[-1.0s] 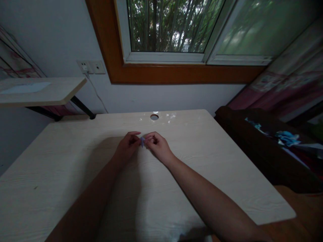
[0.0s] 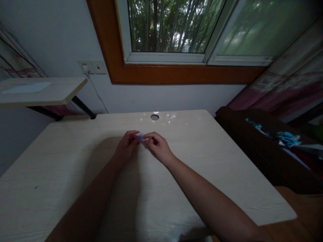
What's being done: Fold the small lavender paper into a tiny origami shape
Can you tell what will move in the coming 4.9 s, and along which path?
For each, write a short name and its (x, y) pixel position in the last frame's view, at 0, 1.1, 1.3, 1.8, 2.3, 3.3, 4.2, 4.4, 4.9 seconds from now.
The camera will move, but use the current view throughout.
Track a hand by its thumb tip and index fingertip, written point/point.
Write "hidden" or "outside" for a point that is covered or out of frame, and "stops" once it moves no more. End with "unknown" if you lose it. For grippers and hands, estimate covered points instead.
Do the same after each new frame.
small folded lavender paper: (141, 139) (130, 182) (130, 182) (130, 182) (139, 148) (139, 147) (144, 141) stops
left hand: (139, 139)/(139, 133) (135, 136)/(137, 134) (130, 134)/(131, 131) (121, 132)/(122, 130) (126, 133)/(127, 131) (135, 139)/(138, 138) (142, 144)/(141, 135) (142, 144)/(140, 135) (142, 145)/(145, 142)
right hand: (146, 142)/(144, 139) (145, 141)/(144, 141) (141, 147)/(141, 148) (130, 191)/(123, 185) (146, 148)/(139, 150) (142, 149)/(142, 149) (147, 142)/(149, 138) (147, 142)/(149, 137) (149, 140)/(151, 136)

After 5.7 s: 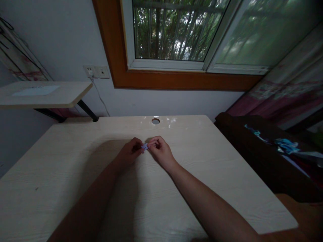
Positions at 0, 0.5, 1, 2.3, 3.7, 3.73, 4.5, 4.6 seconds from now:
right hand: (149, 145)/(151, 143) (149, 145)/(147, 144) (148, 148)/(145, 149) (145, 147)/(146, 145) stops

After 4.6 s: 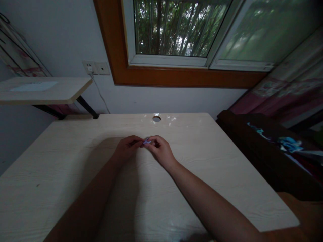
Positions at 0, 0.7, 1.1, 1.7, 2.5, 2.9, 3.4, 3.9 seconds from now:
right hand: (146, 145)/(147, 142) (148, 143)/(148, 141) (150, 142)/(149, 141) (147, 143)/(147, 142) (147, 143)/(146, 142) (146, 145)/(145, 144) (146, 146)/(143, 145) (146, 148)/(142, 146)

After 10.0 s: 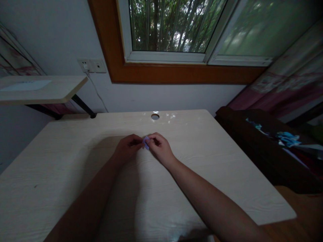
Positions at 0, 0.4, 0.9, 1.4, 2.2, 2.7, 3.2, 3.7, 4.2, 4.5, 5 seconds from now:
left hand: (144, 145)/(143, 143) (143, 145)/(142, 143) (141, 142)/(139, 139) (142, 144)/(139, 140) (143, 144)/(141, 139) (144, 146)/(142, 138) (144, 145)/(141, 139) (142, 142)/(139, 138) (141, 142)/(138, 138) (142, 144)/(139, 142) (141, 143)/(140, 142)

